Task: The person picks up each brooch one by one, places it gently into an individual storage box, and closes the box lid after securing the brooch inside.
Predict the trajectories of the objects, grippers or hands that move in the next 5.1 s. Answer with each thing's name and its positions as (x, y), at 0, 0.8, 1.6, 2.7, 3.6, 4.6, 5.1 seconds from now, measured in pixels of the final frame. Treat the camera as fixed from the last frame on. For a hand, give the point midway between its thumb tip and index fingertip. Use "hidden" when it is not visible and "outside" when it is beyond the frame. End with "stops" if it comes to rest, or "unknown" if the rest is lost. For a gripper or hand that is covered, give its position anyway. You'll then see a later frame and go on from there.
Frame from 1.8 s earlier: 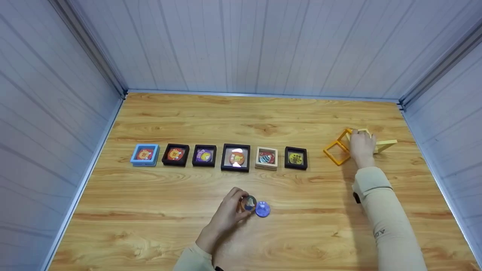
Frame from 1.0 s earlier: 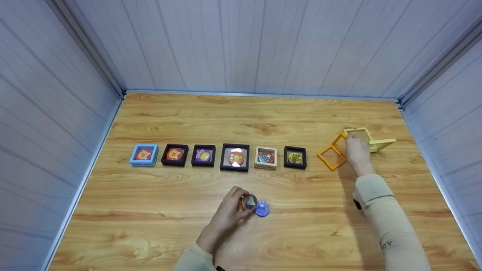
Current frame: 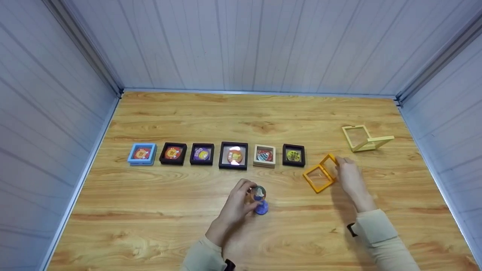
orange hinged display box: (322, 175) (304, 189) (293, 192) stops
dark multicolored round brooch: (258, 193) (268, 194) (274, 194) (286, 193) stops
left hand: (256, 193) (267, 193) (272, 193) (285, 193) (285, 194) (275, 193) (276, 194)
right hand: (334, 161) (314, 175) (302, 178) (301, 178) (302, 179) stops

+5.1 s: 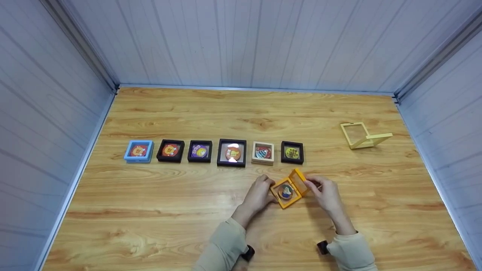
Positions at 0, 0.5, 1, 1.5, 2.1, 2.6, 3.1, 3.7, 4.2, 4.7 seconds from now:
orange hinged display box: (290, 189) (287, 191) (285, 192) (285, 190) (286, 190) (295, 190) (307, 186) (318, 178) (320, 167) (321, 157)
dark multicolored round brooch: (286, 192) (286, 192) (286, 192) (286, 192) (286, 190) (295, 190) (306, 186) (318, 178) (320, 167) (321, 158)
left hand: (274, 191) (274, 191) (274, 191) (274, 191) (273, 190) (264, 192) (260, 202) (258, 203) (257, 204) (255, 201)
right hand: (303, 179) (294, 184) (283, 193) (277, 199) (281, 202) (293, 201) (307, 196) (322, 186) (323, 174) (324, 164)

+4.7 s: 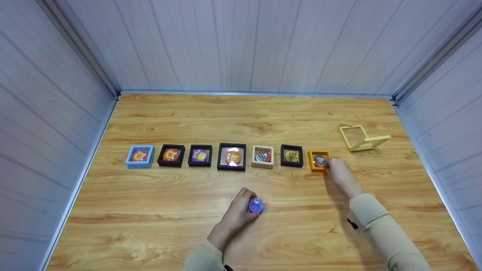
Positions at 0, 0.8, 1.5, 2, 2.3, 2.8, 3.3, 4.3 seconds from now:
pale yellow hinged display box: (362, 139) (362, 139) (362, 139) (362, 139) (362, 138) (362, 141) (366, 148) (361, 175)
right hand: (323, 167) (328, 155) (363, 137) (378, 130) (379, 132) (372, 140) (384, 147) (379, 162)

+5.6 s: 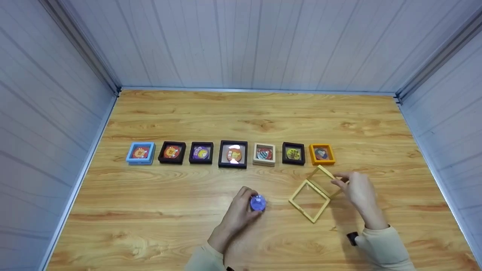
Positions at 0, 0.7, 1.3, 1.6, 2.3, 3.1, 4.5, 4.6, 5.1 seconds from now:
pale yellow hinged display box: (317, 194) (295, 196) (291, 195) (291, 195) (291, 195) (290, 195) (284, 200) stops
blue-violet round brooch: (258, 202) (264, 202) (276, 200) (282, 200) stops
left hand: (257, 202) (263, 201) (275, 199) (281, 199) (282, 199) (279, 198) (267, 202) stops
right hand: (330, 176) (306, 176) (300, 176) (300, 176) (300, 176) (301, 177) (293, 190) (291, 193) (283, 204)

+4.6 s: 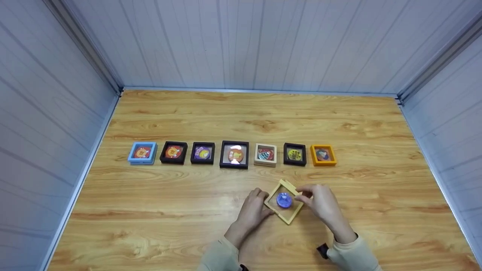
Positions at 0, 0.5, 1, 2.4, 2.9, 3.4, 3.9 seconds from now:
pale yellow hinged display box: (285, 201) (284, 202) (285, 201) (288, 200) (301, 198) (322, 193) (346, 186)
blue-violet round brooch: (284, 200) (284, 200) (284, 200) (286, 200) (299, 198) (320, 193) (343, 186)
left hand: (269, 203) (269, 203) (269, 203) (268, 203) (260, 199) (246, 199) (232, 199)
right hand: (293, 193) (285, 205) (281, 211) (283, 213) (303, 212) (324, 206) (347, 198)

